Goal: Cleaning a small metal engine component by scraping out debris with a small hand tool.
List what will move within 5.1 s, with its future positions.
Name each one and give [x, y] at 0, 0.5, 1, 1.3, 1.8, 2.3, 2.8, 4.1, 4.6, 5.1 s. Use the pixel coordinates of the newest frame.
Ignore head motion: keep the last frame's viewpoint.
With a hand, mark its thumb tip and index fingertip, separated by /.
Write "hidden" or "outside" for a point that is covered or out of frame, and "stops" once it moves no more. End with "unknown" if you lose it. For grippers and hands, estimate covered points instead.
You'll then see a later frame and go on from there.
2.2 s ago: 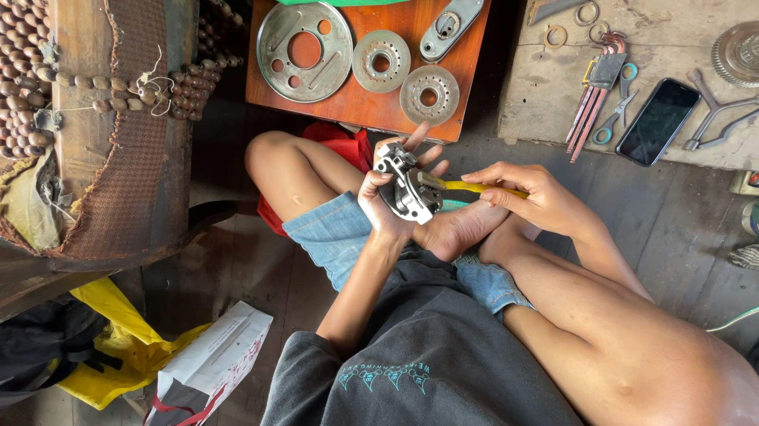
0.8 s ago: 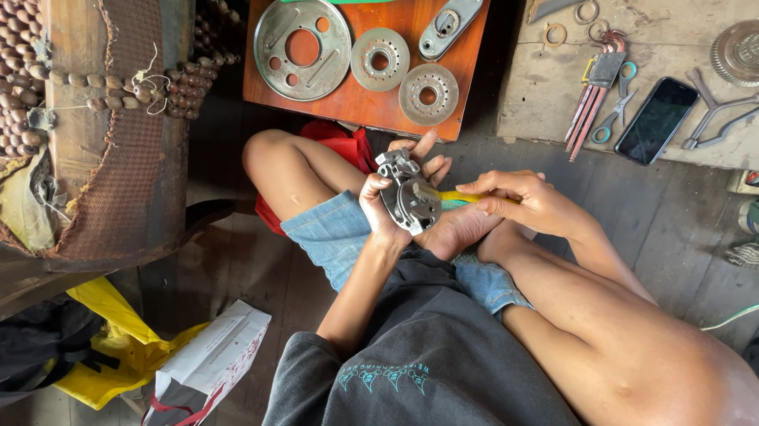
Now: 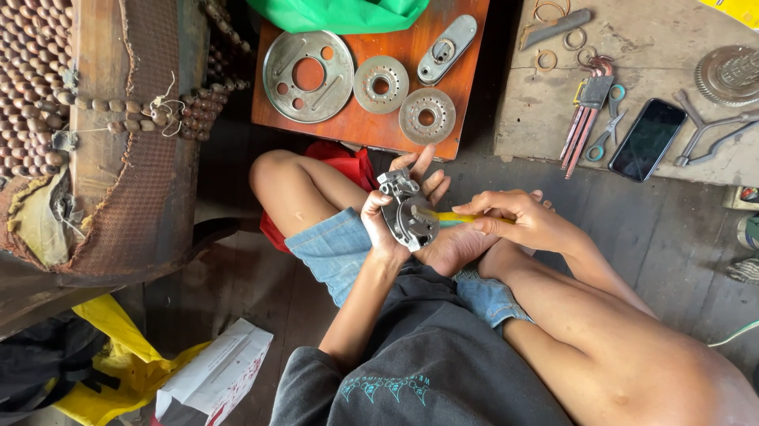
small metal engine component: [408, 209] [406, 210] [404, 196] [409, 196] [441, 165] [513, 154] [475, 157] [478, 170] [486, 178] [483, 187]
yellow-handled wire brush: [464, 217] [463, 215] [466, 195] [467, 199] [518, 188] [578, 175] [519, 187] [506, 218] [527, 195] [554, 190]
left hand: [387, 203]/[411, 155] [386, 202]/[410, 157] [383, 184]/[401, 156] [390, 178]/[400, 160] [410, 127]/[449, 116] [468, 109]/[530, 95] [448, 103]/[499, 100] [459, 119]/[498, 124] [472, 125]/[508, 135] [473, 131]/[502, 139]
right hand: [475, 220]/[458, 207] [474, 218]/[457, 205] [473, 206]/[456, 191] [480, 204]/[460, 189] [532, 201]/[510, 180] [599, 193]/[577, 166] [543, 211]/[522, 185] [531, 228]/[518, 216] [558, 207]/[544, 194] [588, 193]/[560, 184]

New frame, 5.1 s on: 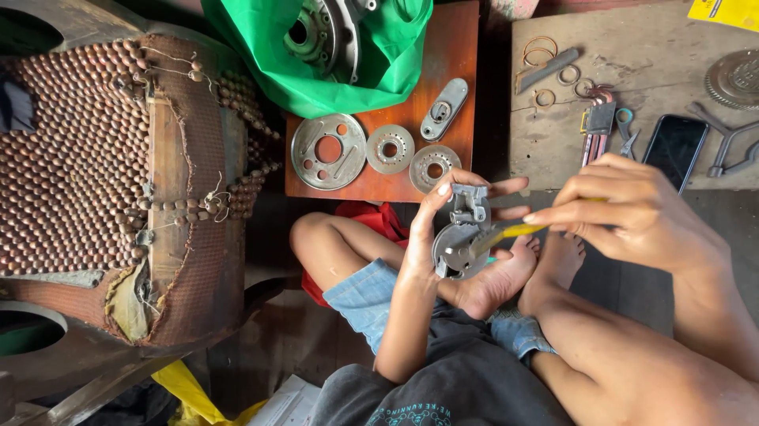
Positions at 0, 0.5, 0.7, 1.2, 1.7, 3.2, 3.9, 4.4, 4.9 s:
small metal engine component: [464, 231] [484, 243] [487, 243] [489, 240] [479, 240] [480, 238] [474, 242] stops
yellow-handled wire brush: [534, 225] [559, 206] [590, 185] [569, 204] [540, 218] [543, 221] [540, 220] [537, 227] [541, 215]
left hand: [445, 185]/[475, 187] [490, 238]/[489, 185] [487, 205]/[499, 193] [478, 199]/[497, 200] [510, 218]/[498, 200] [468, 192]/[486, 200] [460, 184]/[498, 191] [469, 196]/[493, 201] [466, 192]/[483, 212]
right hand: [569, 223]/[534, 220] [560, 225]/[538, 230] [582, 201]/[559, 210] [552, 235]/[549, 223] [535, 236]/[538, 221] [525, 236]/[529, 227] [521, 238]/[524, 230] [519, 245]/[522, 235] [520, 233]/[522, 225]

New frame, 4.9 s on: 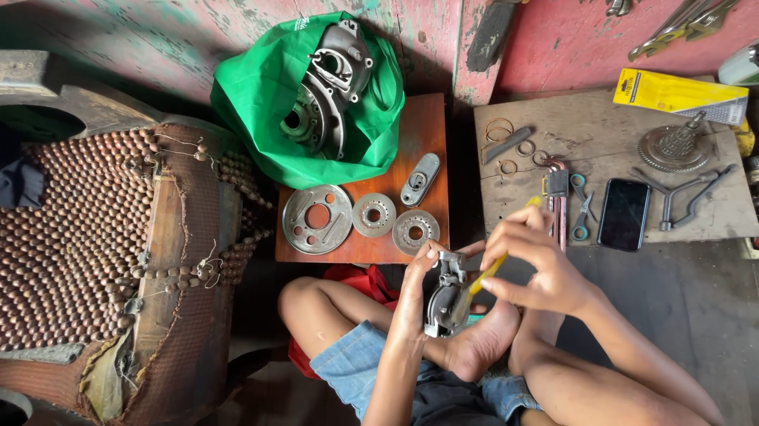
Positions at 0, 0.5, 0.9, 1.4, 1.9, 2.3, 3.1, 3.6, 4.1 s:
yellow-handled wire brush: [495, 265] [487, 294] [486, 282] [488, 280] [491, 268] [488, 283] [487, 276] [487, 267] [482, 283]
right hand: [479, 282]/[481, 274] [471, 307]/[476, 298] [470, 297]/[476, 288] [475, 295]/[479, 286] [472, 288]/[476, 281] [473, 295]/[478, 288] [471, 291]/[472, 285] [472, 281]/[476, 274] [465, 297]/[471, 290]

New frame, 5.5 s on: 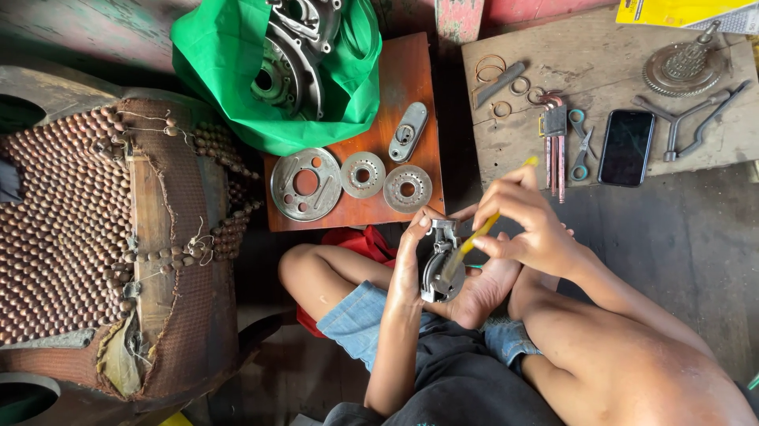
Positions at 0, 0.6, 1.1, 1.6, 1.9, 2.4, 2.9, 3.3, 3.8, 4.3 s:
yellow-handled wire brush: [486, 225] [483, 237] [483, 245] [481, 232] [479, 236] [484, 238] [481, 239] [482, 235] [489, 224] [483, 239]
left hand: [427, 220]/[445, 231] [429, 220]/[445, 231] [431, 223]/[448, 231] [426, 221]/[441, 231] [435, 221]/[448, 236] [427, 218]/[441, 233] [434, 216]/[452, 233] [430, 214]/[448, 227] [425, 204]/[454, 223] [430, 216]/[442, 226]
right hand: [468, 246]/[474, 235] [468, 253]/[474, 240] [465, 264]/[469, 252] [468, 249]/[472, 235] [467, 254]/[470, 240] [466, 257]/[472, 243] [469, 258]/[466, 225] [470, 254]/[467, 221] [476, 248]/[474, 211] [468, 259]/[466, 232]

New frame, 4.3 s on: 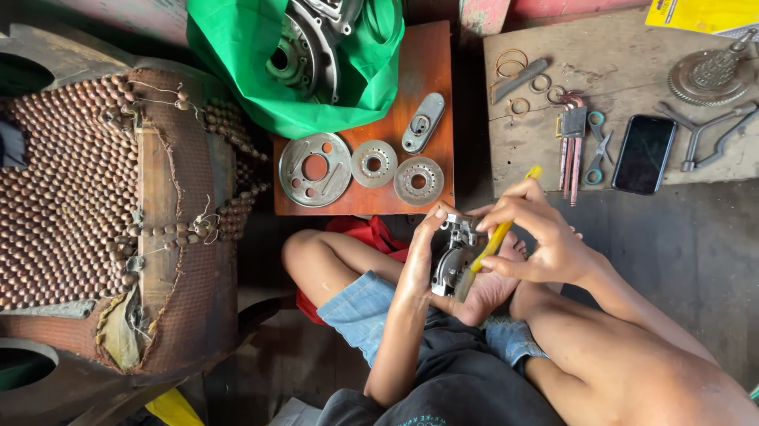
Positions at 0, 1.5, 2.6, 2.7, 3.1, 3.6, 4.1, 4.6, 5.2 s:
left hand: [442, 209]/[454, 220] [437, 209]/[460, 228] [430, 206]/[453, 223] [433, 206]/[455, 222] [431, 202]/[462, 218] [429, 206]/[451, 224] [430, 208]/[455, 223] [427, 207]/[455, 221] [421, 209]/[454, 228]
right hand: [481, 255]/[482, 227] [482, 246]/[483, 215] [482, 249]/[486, 221] [480, 256]/[482, 229] [478, 253]/[480, 226] [484, 252]/[487, 228] [480, 255]/[486, 242] stops

